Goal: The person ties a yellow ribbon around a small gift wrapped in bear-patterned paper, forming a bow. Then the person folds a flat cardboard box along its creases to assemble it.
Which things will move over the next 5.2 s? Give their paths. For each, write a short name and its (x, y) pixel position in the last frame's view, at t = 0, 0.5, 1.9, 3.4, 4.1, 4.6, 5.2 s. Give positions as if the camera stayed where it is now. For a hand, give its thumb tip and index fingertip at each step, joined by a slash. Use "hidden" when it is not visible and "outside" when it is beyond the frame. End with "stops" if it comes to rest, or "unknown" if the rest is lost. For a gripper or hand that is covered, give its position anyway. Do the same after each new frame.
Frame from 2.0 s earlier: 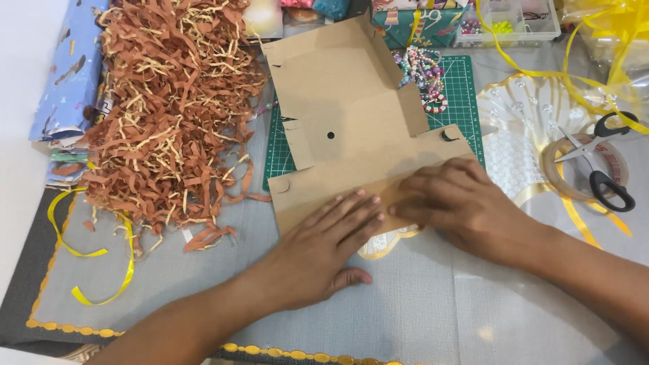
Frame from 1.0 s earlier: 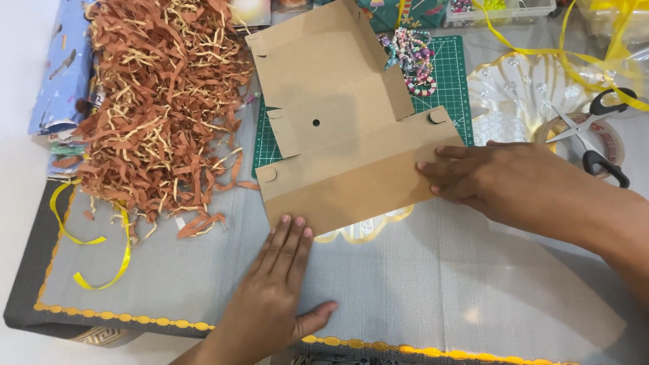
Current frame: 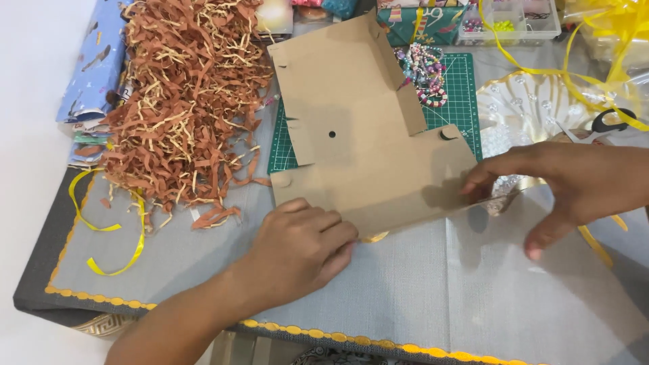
flat brown cardboard box: (363, 150) (351, 166) (357, 192) (354, 194) (373, 167) stops
left hand: (350, 241)/(345, 241) (250, 196)/(294, 168) (254, 199)/(304, 180) (267, 192)/(298, 174) (281, 180)/(296, 167) (262, 142)/(277, 98) (299, 148)/(308, 136)
right hand: (528, 258)/(470, 192) (498, 155)/(431, 147) (450, 180)/(444, 160) (443, 341)/(428, 301) (505, 118)/(494, 136) (547, 188)/(474, 161) (451, 153)/(452, 156)

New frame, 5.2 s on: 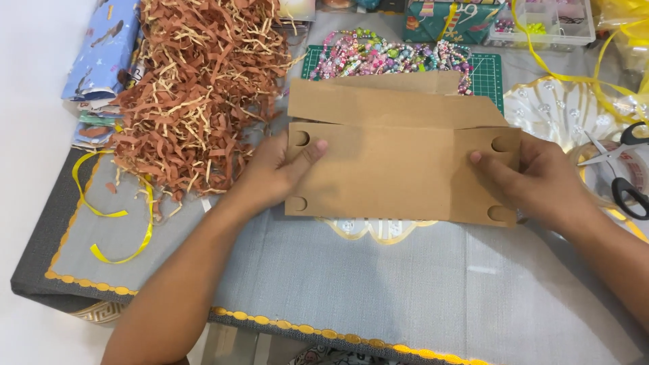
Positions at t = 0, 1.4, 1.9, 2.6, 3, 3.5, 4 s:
flat brown cardboard box: (398, 162) (393, 156) (393, 156) (405, 183) (408, 207) (401, 323) (395, 233)
left hand: (322, 142)/(329, 129) (357, 212)/(383, 161) (309, 214)/(343, 151) (312, 151)/(303, 76) (310, 178)/(315, 151) (282, 329)/outside (304, 138)/(306, 98)
right hand: (477, 156)/(476, 159) (488, 220)/(421, 221) (550, 200)/(482, 216) (439, 165)/(446, 98) (505, 139)/(489, 131) (484, 150)/(453, 120) (441, 82)/(453, 71)

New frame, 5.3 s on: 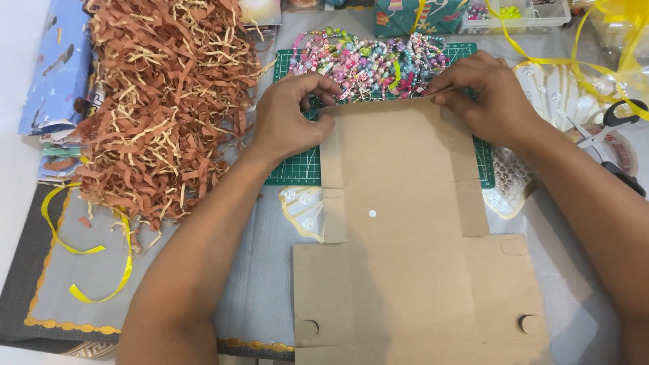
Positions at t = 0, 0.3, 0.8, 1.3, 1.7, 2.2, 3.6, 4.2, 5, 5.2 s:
left hand: (324, 118)/(340, 95) (322, 117)/(350, 106) (358, 127)/(362, 122) (366, 130)/(371, 97) (332, 109)/(351, 108) (358, 133)/(367, 134) (327, 129)/(317, 146) (320, 133)/(306, 149) (359, 139)/(356, 122) (344, 130)/(353, 104)
right hand: (438, 95)/(430, 93) (439, 104)/(427, 93) (409, 128)/(412, 125) (413, 141)/(397, 137) (410, 138)/(397, 134) (405, 138)/(392, 131) (418, 126)/(443, 126) (432, 126)/(449, 123) (436, 124)/(443, 114) (433, 118)/(437, 102)

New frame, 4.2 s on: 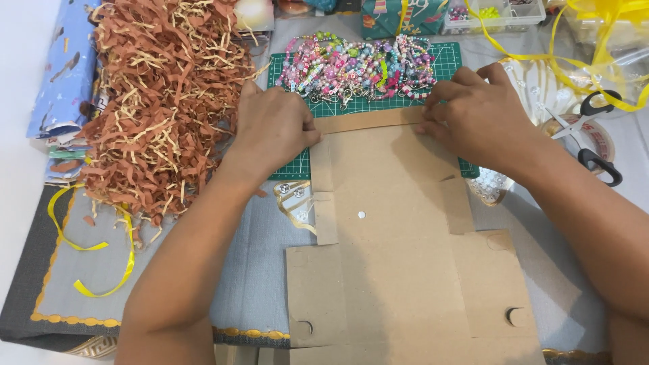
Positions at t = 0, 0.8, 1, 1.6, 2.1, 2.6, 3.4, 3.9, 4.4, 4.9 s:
flat brown cardboard box: (396, 238) (392, 236) (392, 236) (378, 187) (377, 194) (376, 207) (377, 218) (378, 214) stops
left hand: (314, 132)/(301, 147) (351, 136)/(348, 120) (337, 128)/(345, 103) (336, 49)/(293, 8) (334, 137)/(329, 103) (267, 168)/(309, 150) (349, 172)/(347, 125) (362, 170)/(341, 127) (375, 190)/(338, 130) (369, 201)/(304, 129)
right hand: (420, 123)/(437, 119) (424, 120)/(430, 111) (421, 114)/(425, 99) (419, 96)/(437, 85) (408, 115)/(416, 112) (445, 148)/(408, 134) (369, 143)/(359, 118) (420, 129)/(417, 123) (414, 125)/(423, 127) (436, 127)/(443, 140)

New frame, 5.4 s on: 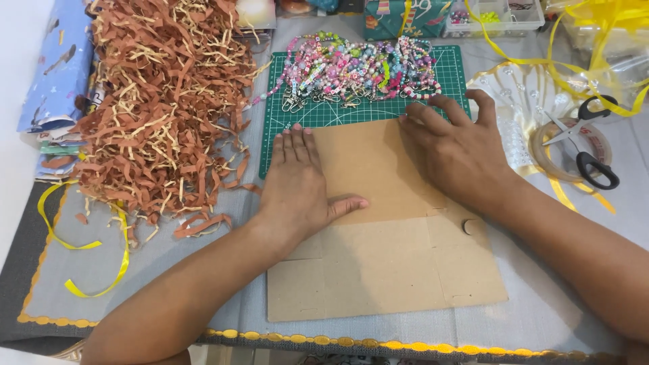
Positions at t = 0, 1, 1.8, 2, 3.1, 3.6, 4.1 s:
flat brown cardboard box: (380, 213) (385, 217) (379, 210) (352, 198) (399, 157) (402, 145) (396, 144)
left hand: (367, 203)/(306, 131) (310, 240)/(348, 160) (342, 156)/(340, 138) (308, 114)/(300, 107) (232, 120)/(221, 139) (299, 226)/(284, 188) (314, 190)/(316, 190)
right hand: (416, 133)/(405, 120) (443, 124)/(431, 118) (465, 111)/(454, 92) (381, 270)/(379, 230) (552, 188)/(525, 194) (396, 231)/(386, 201) (381, 193)/(383, 177)

